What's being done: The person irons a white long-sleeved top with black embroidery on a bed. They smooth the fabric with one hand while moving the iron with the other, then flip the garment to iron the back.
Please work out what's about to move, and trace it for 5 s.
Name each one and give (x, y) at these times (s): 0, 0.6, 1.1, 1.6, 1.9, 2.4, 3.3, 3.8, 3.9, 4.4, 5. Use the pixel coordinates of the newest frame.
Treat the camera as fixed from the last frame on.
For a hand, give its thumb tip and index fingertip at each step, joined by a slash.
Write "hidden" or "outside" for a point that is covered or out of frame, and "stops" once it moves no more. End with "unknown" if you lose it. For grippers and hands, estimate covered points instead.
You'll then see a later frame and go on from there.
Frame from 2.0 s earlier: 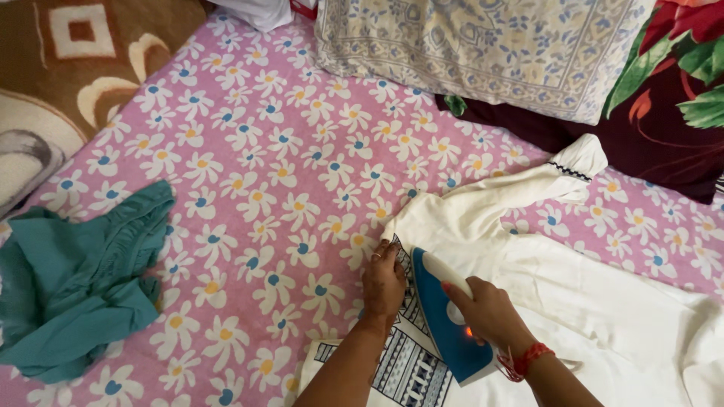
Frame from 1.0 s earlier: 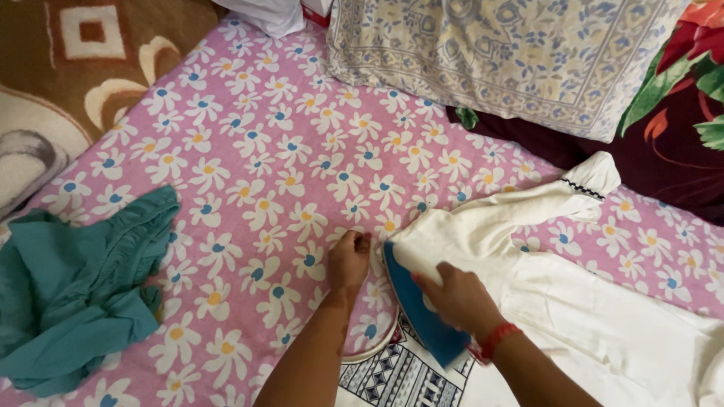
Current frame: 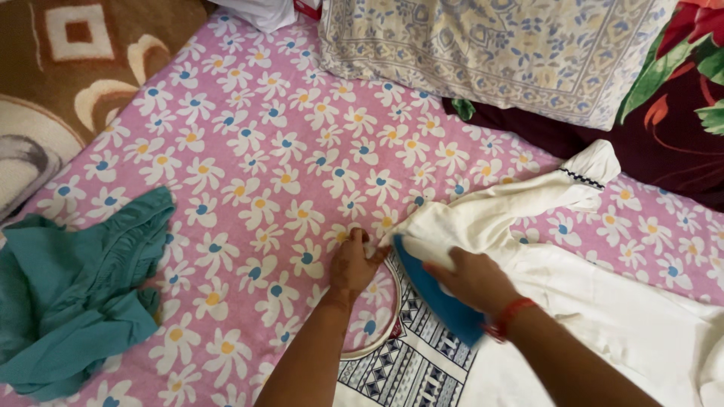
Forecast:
blue and white iron: (440, 288) (434, 255) (443, 264) (463, 301) (508, 338) (509, 272) (516, 317) (521, 312) (519, 306) (513, 297) (513, 272)
left hand: (387, 247)/(366, 238) (384, 255)/(367, 239) (383, 253)/(369, 239) (384, 250)/(369, 238) (448, 270)/(441, 240) (456, 284)/(438, 241) (515, 239)/(518, 238) (507, 229)/(513, 229) (507, 233)/(517, 224) (471, 252)/(474, 231) (473, 273)/(465, 237)
right hand: (427, 266)/(452, 268) (423, 235)/(448, 234) (432, 243)/(454, 248) (450, 274)/(474, 283) (503, 308)/(520, 331) (520, 240)/(522, 274) (527, 296)/(527, 322) (532, 285)/(530, 312) (530, 277)/(529, 305) (520, 261)/(522, 291) (525, 231)/(525, 263)

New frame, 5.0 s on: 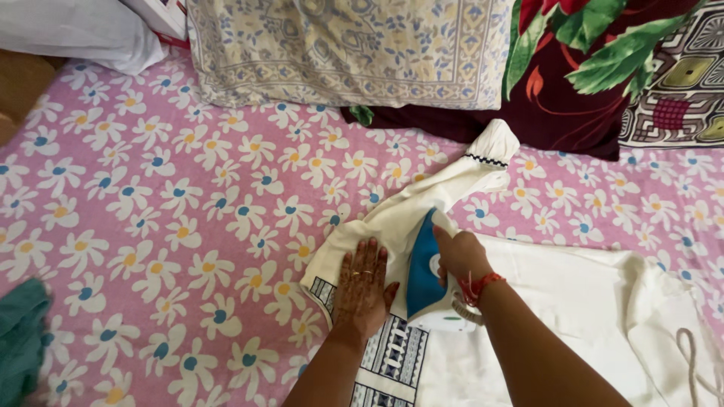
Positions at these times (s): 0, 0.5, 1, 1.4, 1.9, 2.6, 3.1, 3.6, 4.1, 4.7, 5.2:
blue and white iron: (433, 271) (423, 362) (421, 311) (415, 377) (382, 366) (354, 381) (334, 393) outside outside outside outside
left hand: (397, 281)/(383, 246) (378, 330)/(361, 295) (371, 344)/(352, 302) (368, 347)/(348, 307) (324, 395)/(317, 369) outside/(310, 393) outside/(305, 394) outside/(283, 404) outside outside outside
right hand: (436, 227)/(444, 258) (419, 317)/(432, 347) (423, 268)/(434, 302) (410, 332)/(425, 359) (366, 325)/(388, 347) (333, 342)/(361, 359) (308, 362)/(341, 365) outside outside outside outside

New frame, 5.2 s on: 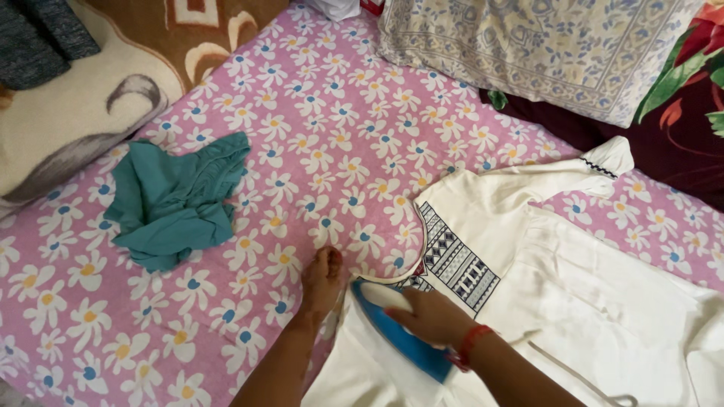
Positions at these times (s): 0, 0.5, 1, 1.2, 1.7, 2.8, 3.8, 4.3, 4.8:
blue and white iron: (400, 326) (416, 376) (498, 395) (508, 392) outside (548, 280) (579, 312) (589, 382) outside
left hand: (340, 260)/(338, 253) (369, 285)/(363, 273) (409, 362)/(399, 316) (414, 365)/(407, 321) (449, 349)/(446, 321) (512, 259)/(516, 233) (538, 298)/(534, 267) (548, 359)/(541, 315) (560, 388)/(552, 339)
right hand: (387, 310)/(401, 304) (411, 373)/(424, 360) (509, 389)/(500, 358) (510, 362)/(521, 388) (501, 398)/outside (552, 257)/(556, 278) (588, 288)/(595, 312) (603, 361)/(608, 387) (668, 389)/outside

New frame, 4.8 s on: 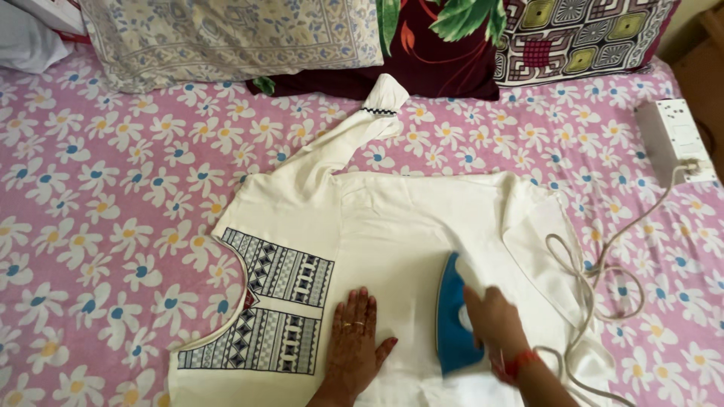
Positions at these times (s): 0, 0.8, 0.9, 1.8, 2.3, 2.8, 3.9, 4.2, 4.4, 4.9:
blue and white iron: (463, 315) (503, 354) (502, 376) outside outside outside outside outside outside (472, 369)
left hand: (395, 338)/(370, 297) (426, 393)/(397, 339) (427, 400)/(400, 346) outside outside outside outside outside outside outside
right hand: (465, 287)/(479, 308) (510, 326)/(517, 346) (509, 358)/(524, 376) outside outside outside outside/(411, 381) outside outside/(398, 380) (449, 357)/(466, 340)

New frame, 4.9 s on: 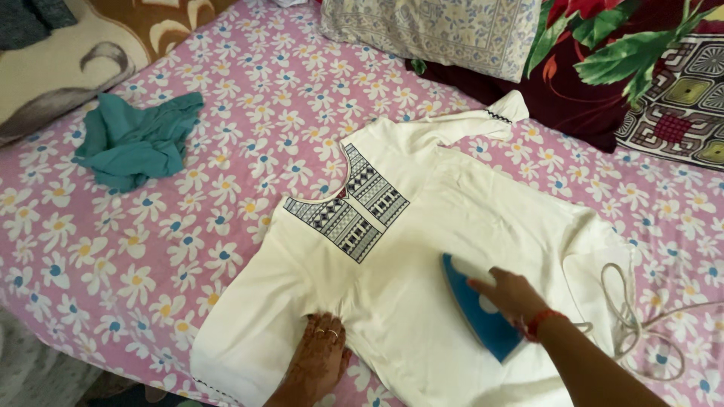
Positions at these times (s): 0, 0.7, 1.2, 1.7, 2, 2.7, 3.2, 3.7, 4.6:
blue and white iron: (483, 304) (431, 377) (417, 387) outside outside outside (389, 399) (401, 406) (356, 358)
left hand: (349, 350)/(340, 327) (335, 345)/(338, 322) (344, 330)/(332, 338) (349, 325)/(337, 320) (355, 325)/(351, 322) (342, 316)/(338, 317) (326, 317)/(325, 326) (314, 316)/(310, 319) (311, 312)/(312, 320)
right hand: (470, 281)/(489, 287) (416, 362)/(436, 353) (403, 371)/(422, 360) outside outside outside (375, 385)/(403, 382) (387, 398)/(417, 393) (339, 345)/(368, 342)

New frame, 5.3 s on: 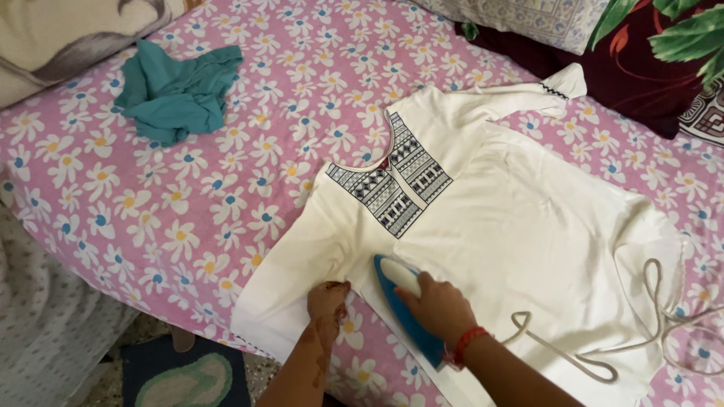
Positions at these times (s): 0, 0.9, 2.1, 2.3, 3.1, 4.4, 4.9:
blue and white iron: (412, 308) (426, 352) outside outside outside (590, 401) outside
white top with black embroidery: (477, 237) (477, 235) (469, 250) stops
left hand: (349, 282)/(349, 291) (345, 282)/(339, 287) (400, 340)/(400, 321) (386, 344)/(395, 327) (413, 385)/(423, 367) outside outside
right hand: (396, 287)/(422, 286) (413, 340)/(436, 335) outside outside/(480, 399) outside (589, 392)/(591, 370) outside

